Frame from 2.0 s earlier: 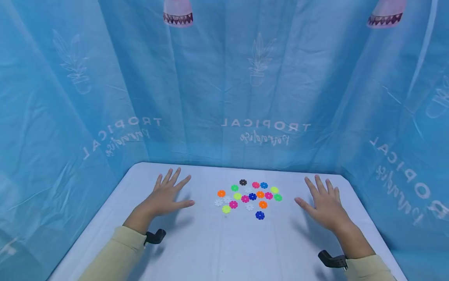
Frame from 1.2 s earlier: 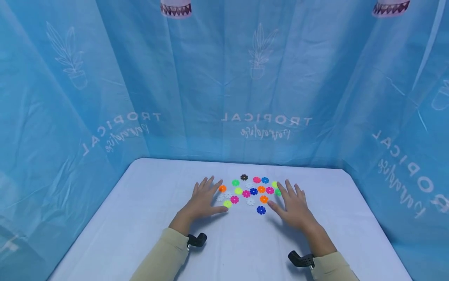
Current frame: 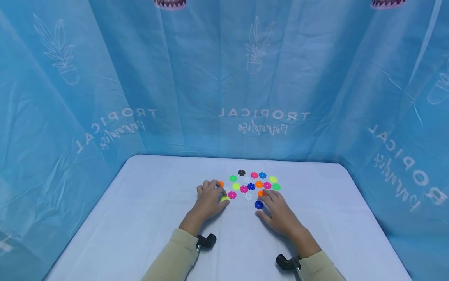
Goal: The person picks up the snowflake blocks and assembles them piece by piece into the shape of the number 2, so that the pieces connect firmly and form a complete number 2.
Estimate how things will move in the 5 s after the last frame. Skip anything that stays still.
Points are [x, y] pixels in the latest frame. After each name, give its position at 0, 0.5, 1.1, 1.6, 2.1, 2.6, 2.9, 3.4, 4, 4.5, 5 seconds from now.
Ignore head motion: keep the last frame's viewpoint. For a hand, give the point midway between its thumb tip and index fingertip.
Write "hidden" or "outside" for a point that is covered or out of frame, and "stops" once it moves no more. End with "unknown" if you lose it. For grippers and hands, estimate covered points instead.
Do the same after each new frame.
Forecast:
yellow snowflake block: [224, 199] [226, 199] [232, 197] [237, 196] [236, 196] [236, 197] [235, 198] [230, 201] [225, 195] stops
dark blue snowflake block: [259, 205] [259, 205] [254, 202] [246, 197] [243, 197] [241, 198] [241, 199] [236, 199] [232, 195] stops
left hand: [223, 199] [225, 200] [229, 198] [233, 196] [233, 197] [232, 199] [233, 198] [234, 199] [229, 194] stops
right hand: [251, 205] [253, 206] [249, 204] [242, 195] [240, 194] [239, 196] [239, 196] [235, 198] [261, 190] [255, 194] [255, 198]

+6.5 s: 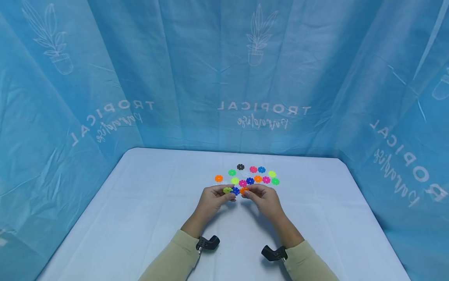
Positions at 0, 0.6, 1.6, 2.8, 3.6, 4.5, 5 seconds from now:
yellow snowflake block: [228, 190] [228, 192] [228, 197] [226, 203] [225, 203] hidden hidden
orange snowflake block: [244, 191] [244, 192] [243, 195] [236, 191] stops

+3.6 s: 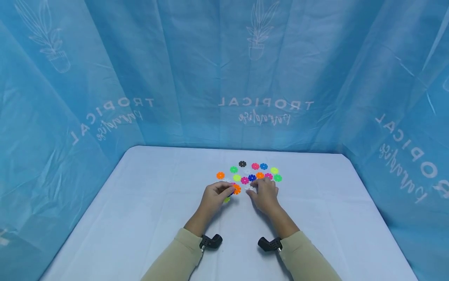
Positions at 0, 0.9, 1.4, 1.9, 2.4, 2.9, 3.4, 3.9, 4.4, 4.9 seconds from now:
orange snowflake block: [236, 189] [236, 186] [236, 187] [237, 189] [233, 191] [229, 189] [226, 185] [228, 188] stops
white snowflake block: [251, 189] [244, 187] [243, 188] [243, 189] [240, 191] [236, 187] [234, 183] [234, 184] [235, 184] [237, 187]
green snowflake block: [278, 178] [278, 178] [278, 178] [278, 178] [278, 178] [278, 178] [278, 178] [278, 180] [269, 180] [249, 184]
right hand: [243, 188] [240, 182] [239, 184] [239, 184] [235, 185] [247, 178] [273, 174] [270, 179] [264, 179] [243, 183]

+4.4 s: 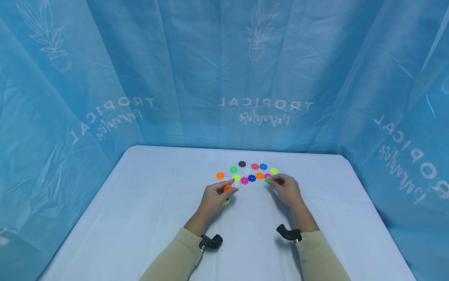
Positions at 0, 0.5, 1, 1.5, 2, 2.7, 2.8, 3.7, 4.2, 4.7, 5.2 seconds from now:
yellow snowflake block: [226, 203] [227, 204] [227, 205] [227, 204] [226, 204] [224, 200] [223, 199] [219, 193] [219, 193] [220, 201] [221, 209]
green snowflake block: [269, 180] [249, 184] [245, 186] [245, 186] [244, 187] [244, 188] [244, 188] [243, 189] [242, 189] [239, 189] [236, 189]
right hand: [264, 180] [243, 183] [240, 185] [240, 185] [240, 185] [240, 187] [240, 187] [239, 188] [237, 187] stops

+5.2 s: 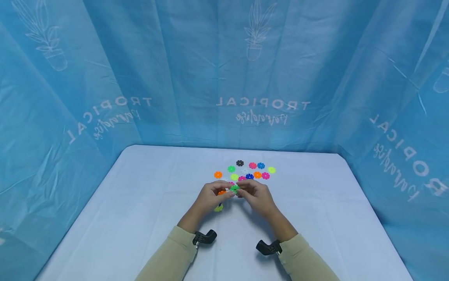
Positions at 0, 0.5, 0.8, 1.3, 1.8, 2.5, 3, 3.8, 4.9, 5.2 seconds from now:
yellow snowflake block: [219, 208] [218, 206] [218, 207] [218, 209] [222, 205] [224, 200] [224, 199] hidden hidden hidden
pink snowflake block: [265, 176] [265, 176] [265, 176] [265, 185] [260, 181] [240, 186] [239, 188] stops
left hand: [230, 189] [223, 185] [223, 183] [223, 182] [223, 181] [227, 184] [228, 186] [228, 190] [233, 190] [232, 189]
right hand: [232, 187] [255, 176] [257, 177] [257, 184] [254, 181] [236, 183] [235, 184] [234, 187] [233, 185] [236, 183]

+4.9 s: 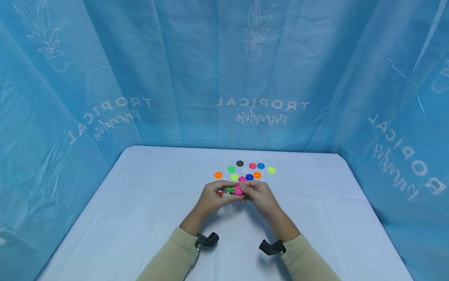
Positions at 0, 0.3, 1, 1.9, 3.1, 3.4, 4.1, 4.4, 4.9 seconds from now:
yellow snowflake block: hidden hidden [223, 205] [222, 204] [221, 209] [221, 210] [220, 209] [226, 215] [238, 225]
dark blue snowflake block: hidden hidden hidden hidden [220, 205] [220, 205] [220, 205] [224, 210] [233, 221]
orange snowflake block: [220, 194] [219, 192] [219, 191] hidden hidden hidden hidden [221, 204] [227, 216]
white snowflake block: [225, 194] hidden hidden hidden hidden hidden hidden hidden [227, 209]
green snowflake block: [230, 190] [228, 189] [228, 187] [227, 188] [226, 188] [226, 188] [225, 189] [225, 189] [226, 202]
orange snowflake block: [257, 175] [257, 175] [255, 174] [250, 186] [242, 186] [242, 188] [240, 189] [240, 186] [237, 190]
right hand: [233, 185] [236, 183] [248, 179] [244, 186] [237, 187] [237, 188] [235, 189] stops

